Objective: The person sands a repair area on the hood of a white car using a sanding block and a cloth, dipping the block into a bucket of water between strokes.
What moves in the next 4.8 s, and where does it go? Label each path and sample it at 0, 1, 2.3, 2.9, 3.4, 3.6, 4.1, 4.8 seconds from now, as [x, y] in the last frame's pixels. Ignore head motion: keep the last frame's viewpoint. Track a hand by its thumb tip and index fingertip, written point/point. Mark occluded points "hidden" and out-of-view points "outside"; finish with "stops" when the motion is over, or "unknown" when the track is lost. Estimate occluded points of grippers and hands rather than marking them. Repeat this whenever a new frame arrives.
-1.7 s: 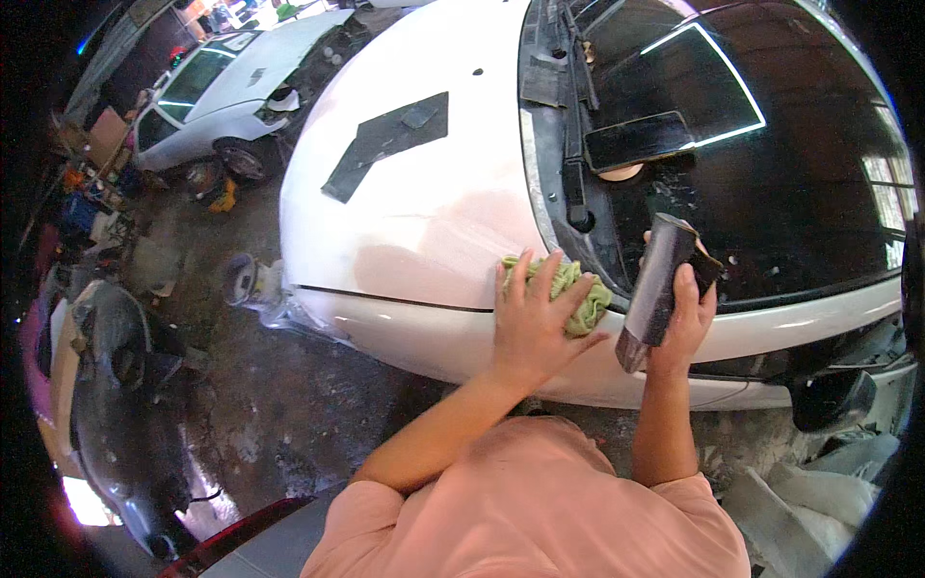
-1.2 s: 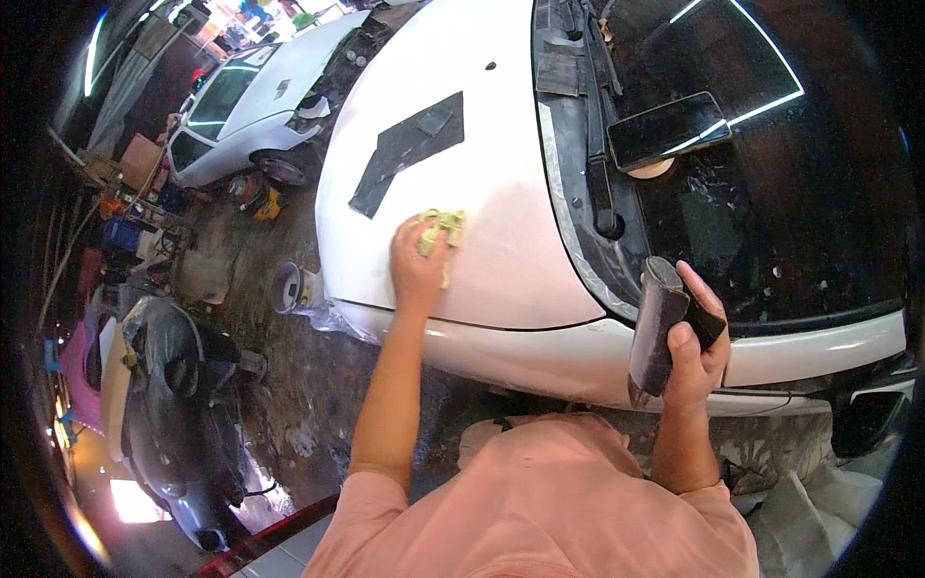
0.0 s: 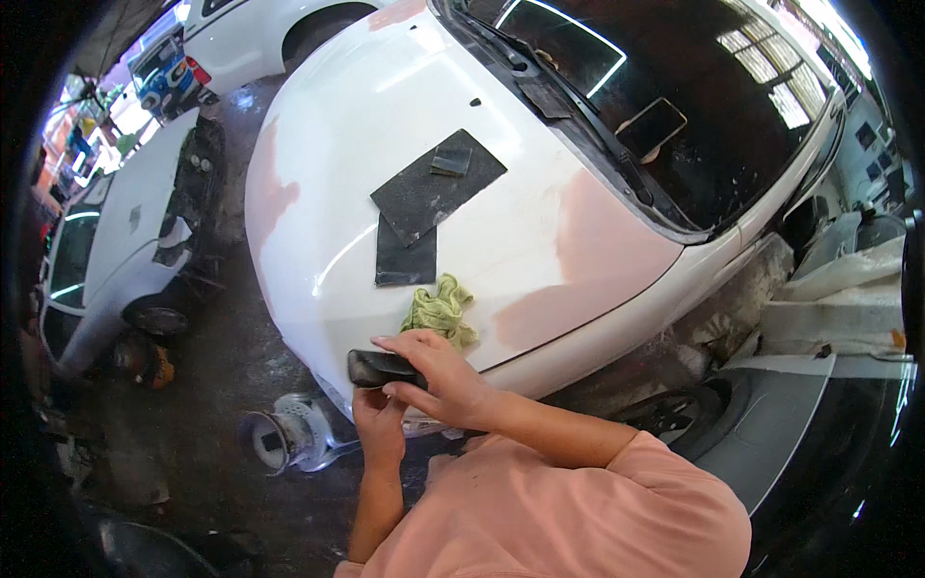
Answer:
sanding block wrapped in black sandpaper: [384, 368] [327, 408] [328, 385] [350, 389] [349, 395] [338, 397] [334, 436] [327, 429]
left hand: [399, 387]/[378, 362] [284, 430]/[315, 364] [310, 396]/[314, 375] [329, 390]/[331, 372] [330, 400]/[335, 385] [321, 398]/[325, 387] [318, 432]/[338, 413] [329, 433]/[325, 403]
right hand: [393, 391]/[380, 338] [356, 402]/[329, 417] [349, 441]/[348, 391] [369, 434]/[371, 389] [368, 434]/[367, 390] [378, 420]/[385, 389] [356, 445]/[338, 428] [374, 413]/[373, 386]

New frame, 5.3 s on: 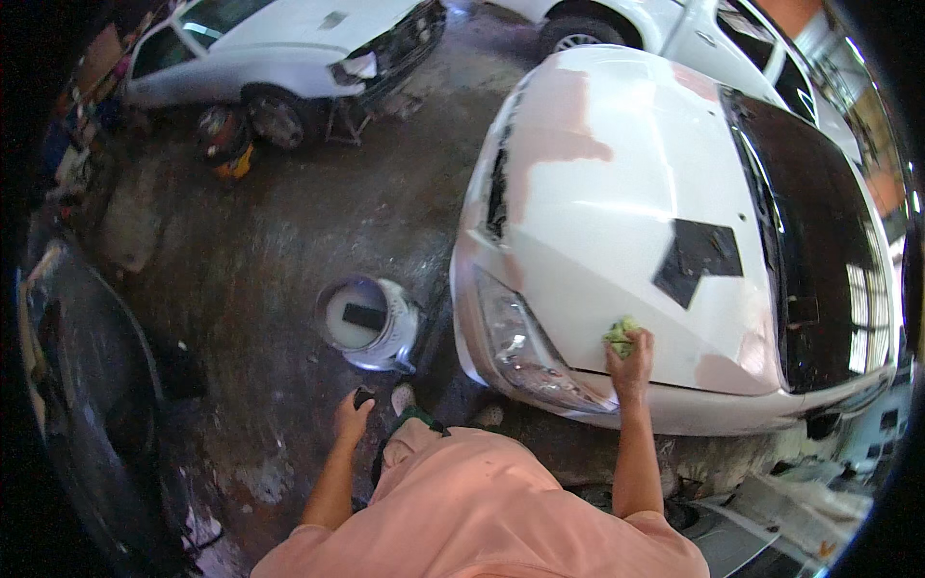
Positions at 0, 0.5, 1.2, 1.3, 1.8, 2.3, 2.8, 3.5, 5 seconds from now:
green cloth: [622, 337] [353, 329] [366, 329] [379, 320] [660, 377] [758, 368] [794, 355] [804, 369] [807, 368]
sanding block wrapped in black sandpaper: [361, 399] [335, 479] [301, 427] [299, 390] [462, 341] [730, 351] [748, 370] [758, 379] [771, 376]
left hand: [373, 402]/[360, 390] [343, 473]/[334, 471] [308, 424]/[300, 422] [304, 390]/[295, 386] [461, 354]/[473, 333] [722, 359]/[737, 345] [742, 371]/[754, 369] [753, 376]/[766, 376] [764, 376]/[777, 375]
right hand: [603, 348]/[621, 334] [359, 338]/[357, 319] [365, 342]/[367, 322] [379, 337]/[383, 313] [642, 387]/[666, 363] [744, 372]/[759, 354] [786, 358]/[795, 350] [801, 366]/[806, 369] [805, 364]/[810, 366]

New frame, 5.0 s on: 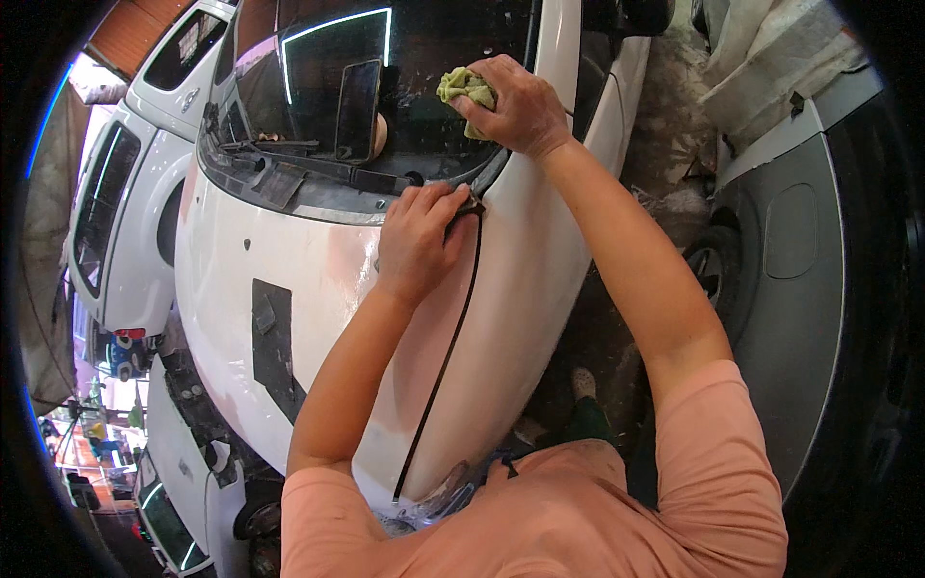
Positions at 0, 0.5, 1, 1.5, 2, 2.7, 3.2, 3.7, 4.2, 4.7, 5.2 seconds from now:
green cloth: [467, 91] [475, 90] [476, 90] [477, 88] [469, 91] [423, 318] [470, 108] [476, 110] [479, 106] [469, 111] [469, 112]
sanding block wrapped in black sandpaper: [461, 210] [440, 255] [416, 299] [433, 298] [463, 243] [389, 287] [403, 317] [422, 294] [409, 293] [435, 217] [420, 214]
left hand: [457, 229]/[459, 197] [444, 265]/[443, 234] [418, 311]/[415, 283] [434, 308]/[435, 275] [470, 251]/[471, 218] [396, 288]/[381, 271] [414, 324]/[401, 302] [429, 303]/[422, 276] [410, 309]/[408, 279] [439, 222]/[428, 199] [426, 220]/[412, 202]
right hand: [454, 101]/[471, 73] [462, 101]/[479, 74] [464, 100]/[482, 68] [463, 98]/[481, 68] [457, 97]/[472, 67] [434, 342]/[420, 318] [467, 112]/[477, 93] [483, 125]/[483, 97] [481, 123]/[485, 94] [469, 125]/[471, 95] [471, 127]/[473, 97]

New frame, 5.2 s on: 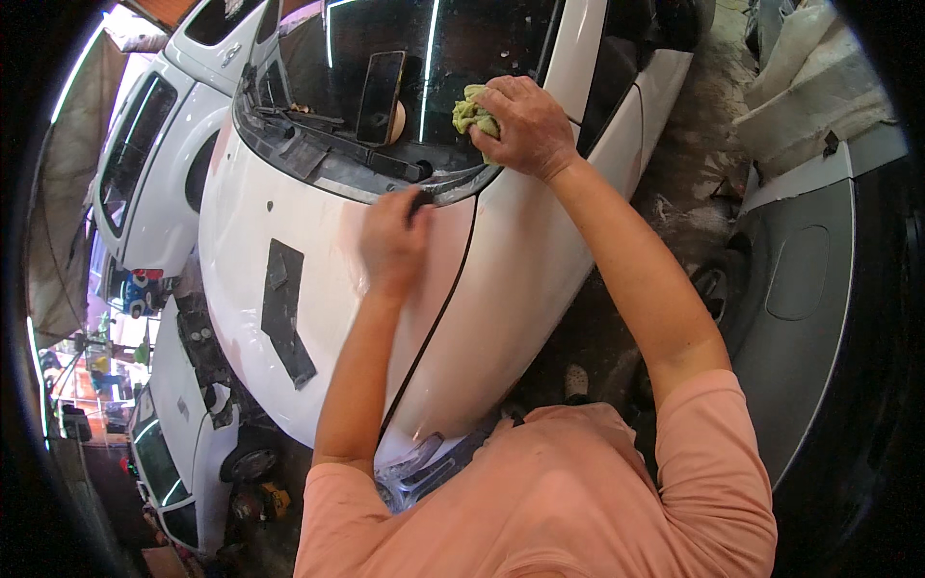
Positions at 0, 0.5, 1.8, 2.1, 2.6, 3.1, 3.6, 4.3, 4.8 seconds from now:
sanding block wrapped in black sandpaper: [421, 202] [424, 197] [403, 230] [456, 209] [468, 205] [467, 209] [465, 211] [449, 245] [451, 248]
left hand: [426, 208]/[415, 190] [434, 203]/[417, 188] [414, 233]/[399, 219] [459, 218]/[443, 204] [474, 216]/[464, 195] [467, 225]/[467, 199] [462, 229]/[465, 199] [448, 255]/[452, 226] [454, 260]/[454, 233]

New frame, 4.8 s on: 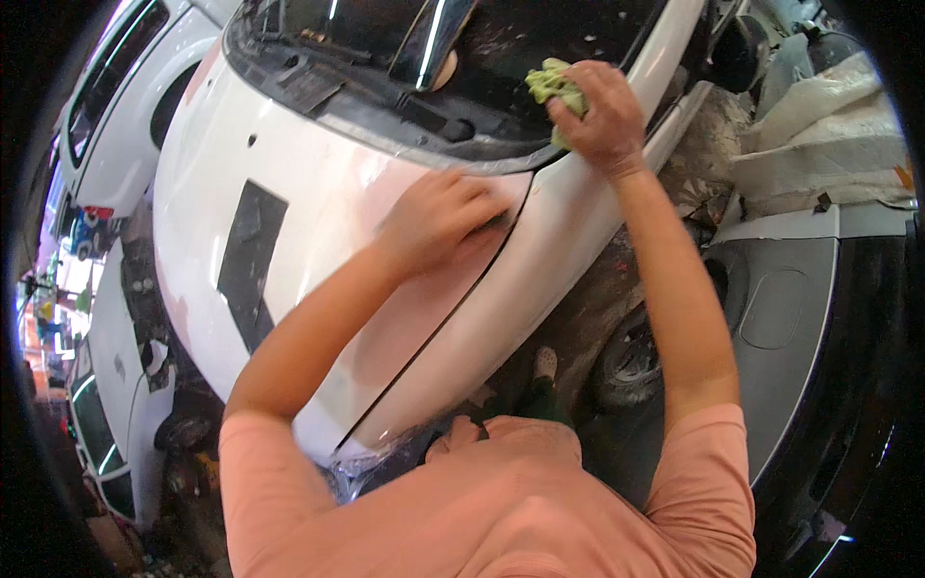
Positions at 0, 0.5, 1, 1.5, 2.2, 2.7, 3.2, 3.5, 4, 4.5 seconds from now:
green cloth: [556, 90] [559, 87] [564, 91] [450, 210] [321, 180] [555, 102] [557, 114] [547, 114] [546, 115] [534, 120]
sanding block wrapped in black sandpaper: [491, 223] [490, 201] [417, 177] [412, 227] [396, 214] [412, 206] [412, 209] [409, 192] [396, 194] [341, 160]
left hand: [489, 236]/[500, 206] [492, 215]/[497, 184] [425, 192]/[420, 168] [418, 234]/[408, 213] [412, 207]/[397, 192] [423, 210]/[404, 195] [426, 209]/[403, 199] [420, 193]/[404, 178] [410, 196]/[392, 182] [356, 156]/[336, 161]
right hand: [552, 100]/[563, 73] [557, 95]/[566, 72] [564, 99]/[575, 77] [456, 229]/[448, 194] [309, 184]/[323, 156] [551, 104]/[555, 84] [548, 124]/[560, 93] [541, 126]/[556, 94] [537, 129]/[554, 95] [526, 134]/[541, 99]

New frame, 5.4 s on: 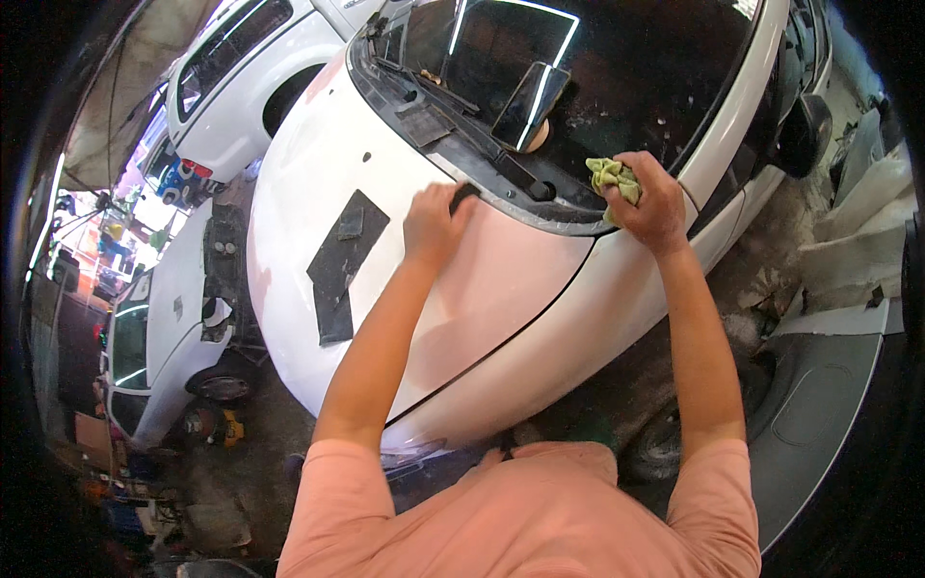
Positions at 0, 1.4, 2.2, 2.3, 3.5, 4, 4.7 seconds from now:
sanding block wrapped in black sandpaper: [462, 195] [475, 249] [463, 196] [457, 181] [478, 176] [508, 205] [477, 233]
left hand: [473, 202]/[460, 189] [484, 259]/[476, 234] [479, 206]/[473, 186] [473, 188]/[467, 171] [492, 189]/[489, 170] [504, 207]/[502, 183] [483, 235]/[477, 213]

